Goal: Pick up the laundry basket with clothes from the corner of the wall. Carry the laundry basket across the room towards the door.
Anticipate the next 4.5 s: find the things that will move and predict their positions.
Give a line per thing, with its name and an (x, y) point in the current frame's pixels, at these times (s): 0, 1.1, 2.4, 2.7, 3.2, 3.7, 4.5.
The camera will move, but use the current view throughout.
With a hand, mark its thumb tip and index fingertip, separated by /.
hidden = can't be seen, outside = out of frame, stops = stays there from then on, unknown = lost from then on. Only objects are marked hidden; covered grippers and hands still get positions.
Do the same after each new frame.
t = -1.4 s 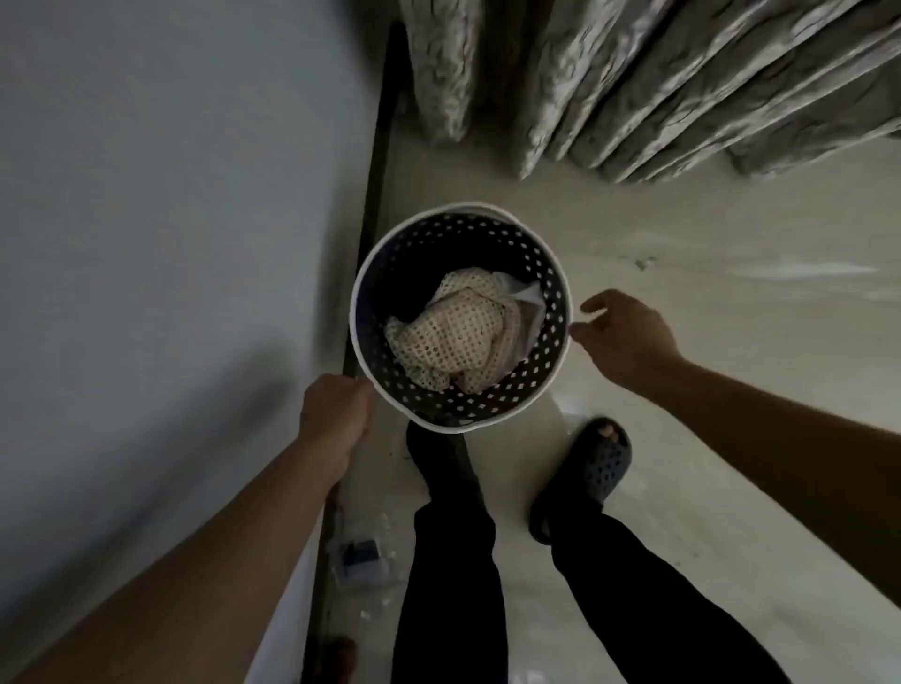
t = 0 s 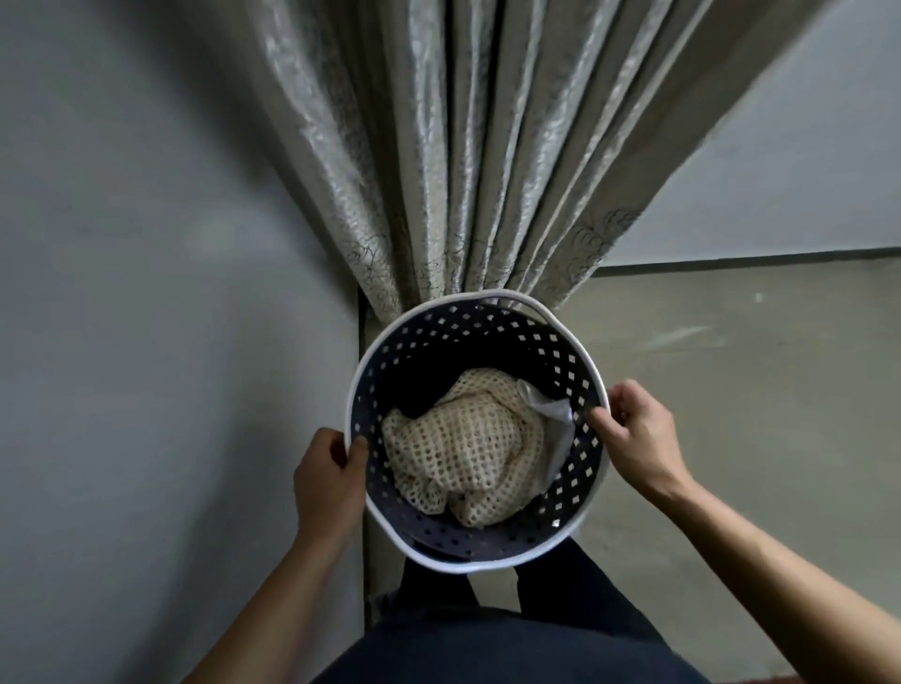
round perforated laundry basket with clothes: (477, 430) outside outside outside outside outside hidden
left hand: (359, 438)/(346, 464) outside outside outside outside outside unknown
right hand: (593, 410)/(606, 418) outside outside outside outside outside outside

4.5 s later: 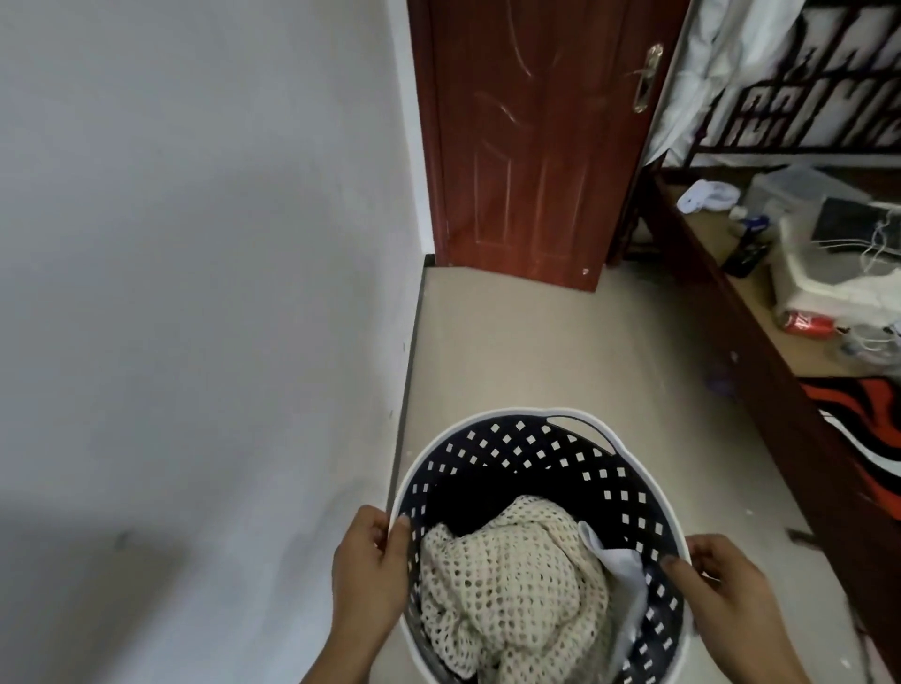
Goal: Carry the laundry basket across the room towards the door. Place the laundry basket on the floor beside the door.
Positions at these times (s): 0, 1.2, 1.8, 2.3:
round perforated laundry basket with clothes: (542, 564) (496, 189) (481, 163) (455, 198)
left hand: (402, 514)/(395, 541) (438, 179)/(436, 188) (438, 167)/(438, 174) (427, 200)/(428, 208)
right hand: (665, 568)/(671, 569) (545, 187)/(548, 185) (513, 153)/(517, 155) (481, 191)/(486, 191)

